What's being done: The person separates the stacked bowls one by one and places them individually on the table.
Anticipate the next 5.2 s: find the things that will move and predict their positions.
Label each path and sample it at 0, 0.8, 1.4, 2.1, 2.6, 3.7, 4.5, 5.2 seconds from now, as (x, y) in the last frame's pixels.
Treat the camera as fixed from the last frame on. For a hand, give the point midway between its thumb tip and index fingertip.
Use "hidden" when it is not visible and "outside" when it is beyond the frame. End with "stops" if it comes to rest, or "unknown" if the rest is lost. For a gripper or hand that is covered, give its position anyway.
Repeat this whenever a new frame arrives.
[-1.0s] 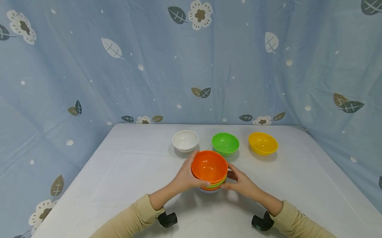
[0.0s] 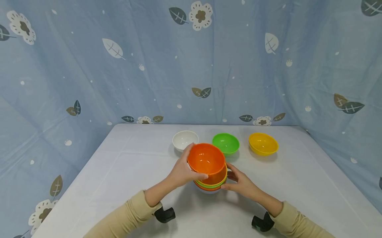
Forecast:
orange bowl: (207, 160) (196, 152) (180, 147) (166, 144) (158, 144) (149, 142) (147, 143) (146, 143)
left hand: (199, 159) (188, 152) (172, 147) (157, 144) (149, 144) (140, 142) stops

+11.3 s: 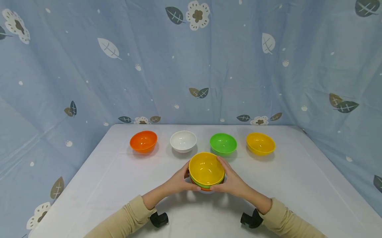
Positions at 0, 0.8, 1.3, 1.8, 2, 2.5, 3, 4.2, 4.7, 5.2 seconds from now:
yellow bowl: (207, 170) (207, 168) (219, 160) (249, 154) (261, 158) (275, 166) (275, 172) (274, 177) stops
right hand: (212, 172) (212, 169) (225, 162) (257, 157) (270, 161) (284, 170) (285, 174) (284, 181) (283, 182) (278, 174)

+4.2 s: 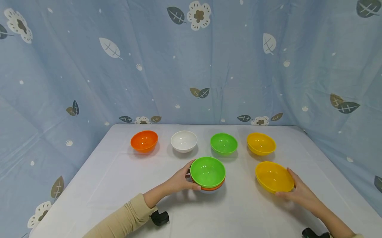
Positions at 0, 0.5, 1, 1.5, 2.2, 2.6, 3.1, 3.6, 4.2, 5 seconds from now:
green bowl: (208, 173) (208, 173) (208, 173) (208, 173) (208, 173) (208, 173) (208, 175) (208, 174) (208, 173) (218, 165)
right hand: (284, 181) (284, 183) (278, 174) (255, 170) (234, 172) (225, 173) (216, 174) (213, 175) (213, 173) (223, 165)

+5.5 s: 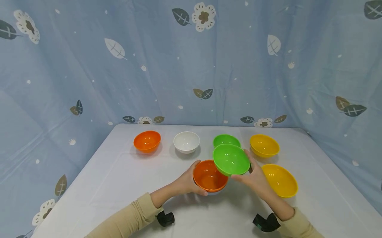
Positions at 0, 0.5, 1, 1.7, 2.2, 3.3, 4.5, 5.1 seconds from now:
green bowl: (232, 161) (238, 162) (239, 165) (237, 169) (235, 174) (232, 177) (235, 175) (235, 175)
orange bowl: (210, 177) (210, 176) (208, 177) (202, 177) (201, 176) (198, 175) stops
light blue bowl: (211, 193) (211, 193) (209, 194) (204, 194) (202, 193) (200, 192) (200, 193) (198, 191)
left hand: (203, 177) (203, 177) (201, 178) (195, 178) (193, 177) (190, 177) (190, 174) (190, 173)
right hand: (239, 162) (246, 163) (246, 167) (245, 172) (242, 176) (239, 183) (208, 178) unknown

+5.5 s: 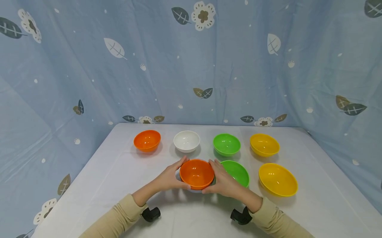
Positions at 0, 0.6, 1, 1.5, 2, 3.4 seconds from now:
orange bowl: (197, 175) (197, 175) (197, 174) (197, 173) (192, 166) (141, 161)
left hand: (188, 172) (188, 172) (190, 173) (190, 171) (185, 164) (133, 162)

